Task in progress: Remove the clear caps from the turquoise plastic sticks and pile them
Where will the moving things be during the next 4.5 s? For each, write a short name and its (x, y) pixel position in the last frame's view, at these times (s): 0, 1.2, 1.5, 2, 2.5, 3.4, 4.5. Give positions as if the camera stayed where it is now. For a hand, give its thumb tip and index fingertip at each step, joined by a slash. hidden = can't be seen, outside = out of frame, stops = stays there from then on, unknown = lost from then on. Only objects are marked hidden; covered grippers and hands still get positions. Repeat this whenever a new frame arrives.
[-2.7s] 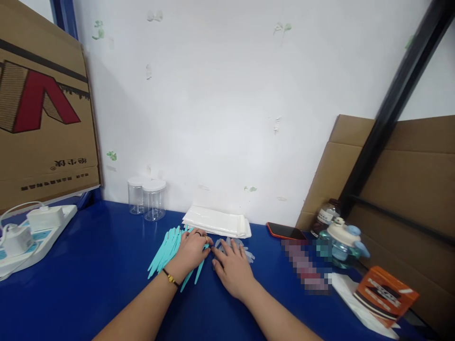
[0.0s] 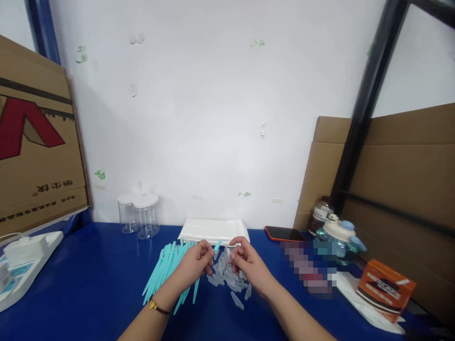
turquoise plastic stick: (209, 259) (225, 260) (228, 259) (261, 270) (288, 277) stops
turquoise plastic stick: hidden hidden hidden hidden hidden (214, 265) (227, 262)
clear plastic cap: (231, 246) (235, 250) (232, 253) (254, 241) hidden hidden hidden
left hand: (216, 249)/(212, 255) (223, 258)/(221, 262) (224, 259)/(221, 262) (219, 253)/(215, 256) (202, 267)/(197, 266) (213, 260)/(212, 265) (222, 266)/(221, 266)
right hand: (231, 253)/(230, 248) (237, 245)/(235, 253) (235, 248)/(231, 256) (254, 233)/(245, 242) (262, 262)/(259, 257) (246, 256)/(242, 255) (246, 241)/(244, 253)

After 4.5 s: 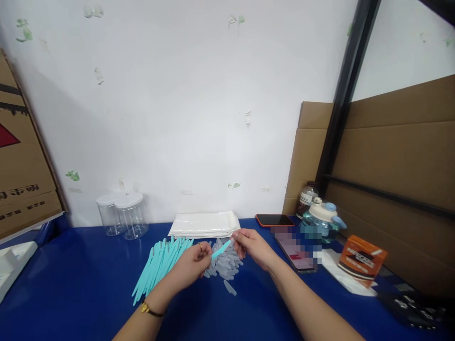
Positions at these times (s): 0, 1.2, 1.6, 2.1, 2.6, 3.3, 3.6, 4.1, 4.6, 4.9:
turquoise plastic stick: (215, 255) (281, 270) (276, 262) stops
turquoise plastic stick: hidden hidden hidden hidden (195, 243) (215, 252) (217, 251) (280, 268) (280, 261) (280, 261)
clear plastic cap: (232, 240) hidden (268, 242) (268, 242) hidden hidden hidden hidden hidden hidden
clear plastic cap: hidden hidden (223, 285) (220, 262) (232, 237) (231, 237) (226, 242) hidden hidden hidden
left hand: (212, 258)/(211, 258) (189, 246)/(189, 245) (186, 267)/(184, 261) (184, 258)/(179, 257) (199, 243)/(203, 241) (217, 252)/(213, 263) (221, 252)/(220, 262) (210, 242)/(211, 244) stops
right hand: (235, 232)/(233, 243) (258, 240)/(263, 242) (230, 290)/(231, 289) (221, 268)/(221, 266) (234, 231)/(235, 234) (234, 232)/(235, 235) (227, 239)/(228, 242) (254, 239)/(255, 240) (280, 245)/(287, 229) (286, 247)/(290, 227)

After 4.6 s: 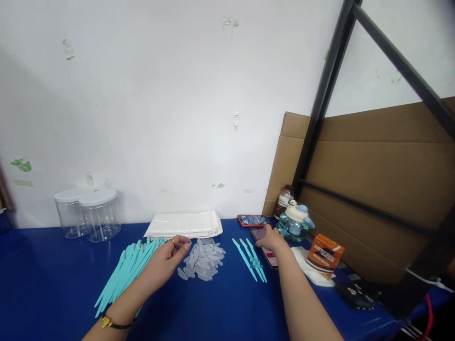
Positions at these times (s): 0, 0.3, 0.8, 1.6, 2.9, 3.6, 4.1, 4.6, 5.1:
turquoise plastic stick: hidden hidden hidden hidden (179, 273) (190, 256) (195, 257) (251, 261) (242, 254)
clear plastic cap: hidden hidden hidden hidden (214, 240) (209, 242) (202, 250) hidden hidden
left hand: (190, 244)/(190, 245) (191, 245)/(191, 245) (160, 257)/(157, 255) (162, 255)/(159, 262) (195, 252)/(191, 259) (194, 253)/(191, 258) (198, 255)/(194, 259) (164, 252)/(160, 254) (159, 268)/(159, 263)
right hand: (259, 245)/(266, 229) (264, 246)/(269, 227) (243, 251)/(237, 244) (230, 241)/(225, 243) (215, 240)/(212, 243) (215, 235)/(208, 241) (206, 241)/(200, 248) (237, 235)/(237, 238) (215, 283)/(210, 274)

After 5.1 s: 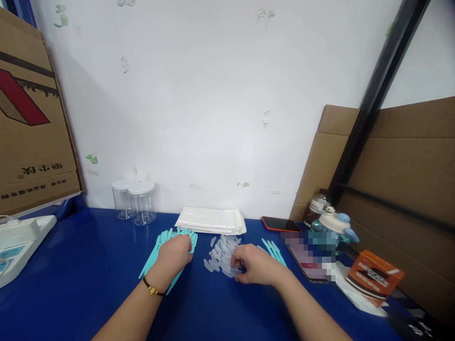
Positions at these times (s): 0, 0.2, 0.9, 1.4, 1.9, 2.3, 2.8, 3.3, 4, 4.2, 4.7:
turquoise plastic stick: hidden hidden (194, 242) (215, 256) (216, 255) (241, 258) (278, 265) hidden hidden hidden hidden
turquoise plastic stick: hidden hidden hidden hidden hidden hidden hidden hidden (202, 258) (210, 251) (216, 250)
clear plastic cap: hidden hidden (235, 248) (234, 240) (230, 244) (247, 233) hidden hidden hidden hidden hidden
left hand: (188, 255)/(188, 250) (190, 254)/(190, 247) (195, 243)/(193, 246) (219, 257)/(215, 259) (222, 256)/(216, 258) (222, 246)/(221, 246) (188, 246)/(187, 242) (183, 245)/(185, 246) (218, 245)/(214, 247) (219, 246)/(217, 246) (220, 250)/(220, 249)
right hand: (240, 279)/(235, 270) (241, 271)/(235, 268) (236, 259)/(235, 255) (237, 236)/(235, 239) (234, 239)/(231, 243) (248, 228)/(246, 232) (264, 249)/(261, 244) (220, 294)/(220, 279) (232, 247)/(232, 240) (235, 243)/(238, 241) (233, 244)/(229, 242)

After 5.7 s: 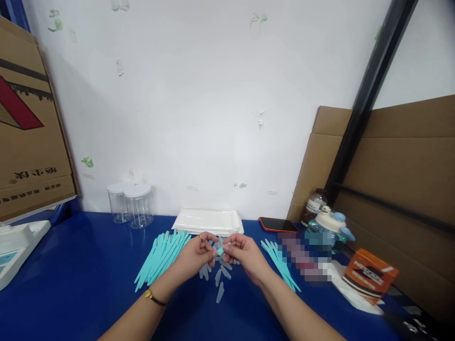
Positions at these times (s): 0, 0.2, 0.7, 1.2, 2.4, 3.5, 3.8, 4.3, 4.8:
turquoise plastic stick: (217, 253) (230, 264) hidden hidden hidden hidden hidden hidden hidden
turquoise plastic stick: hidden hidden hidden (190, 246) (232, 265) hidden hidden hidden hidden
turquoise plastic stick: hidden hidden hidden hidden hidden hidden hidden (191, 250) (209, 259)
clear plastic cap: (223, 249) (238, 239) hidden hidden hidden hidden hidden hidden hidden
clear plastic cap: hidden hidden hidden (227, 259) (238, 236) hidden hidden hidden hidden
left hand: (222, 253)/(218, 244) (220, 249)/(219, 242) (185, 254)/(184, 249) (193, 245)/(191, 248) (216, 251)/(214, 253) (184, 248)/(183, 248) (185, 249)/(184, 250) (195, 241)/(194, 248) (210, 256)/(208, 260)
right hand: (223, 248)/(223, 247) (239, 231)/(235, 231) (243, 246)/(242, 249) (229, 263)/(228, 262) (240, 232)/(238, 234) (231, 261)/(228, 260) (235, 259)/(230, 257) (236, 234)/(238, 237) (235, 234)/(234, 239)

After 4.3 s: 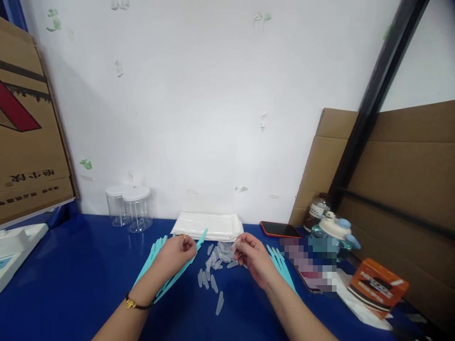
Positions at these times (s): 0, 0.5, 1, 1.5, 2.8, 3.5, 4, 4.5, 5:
turquoise plastic stick: (191, 258) (209, 268) (215, 277) (277, 273) hidden hidden hidden hidden hidden
turquoise plastic stick: hidden hidden hidden hidden (208, 274) (207, 274) (207, 273) (221, 277) (276, 272)
left hand: (195, 248)/(193, 255) (210, 265)/(208, 269) (223, 265)/(220, 271) (184, 237)/(184, 235) (217, 271)/(213, 274) (214, 272)/(212, 273) (215, 271)/(212, 274) (227, 263)/(223, 266) (217, 252)/(214, 250)
right hand: (237, 242)/(239, 244) (236, 242)/(235, 246) (225, 249)/(228, 253) (264, 252)/(264, 250) (235, 245)/(239, 244) (236, 243)/(239, 243) (233, 246)/(237, 245) (230, 244)/(232, 247) (266, 246)/(266, 237)

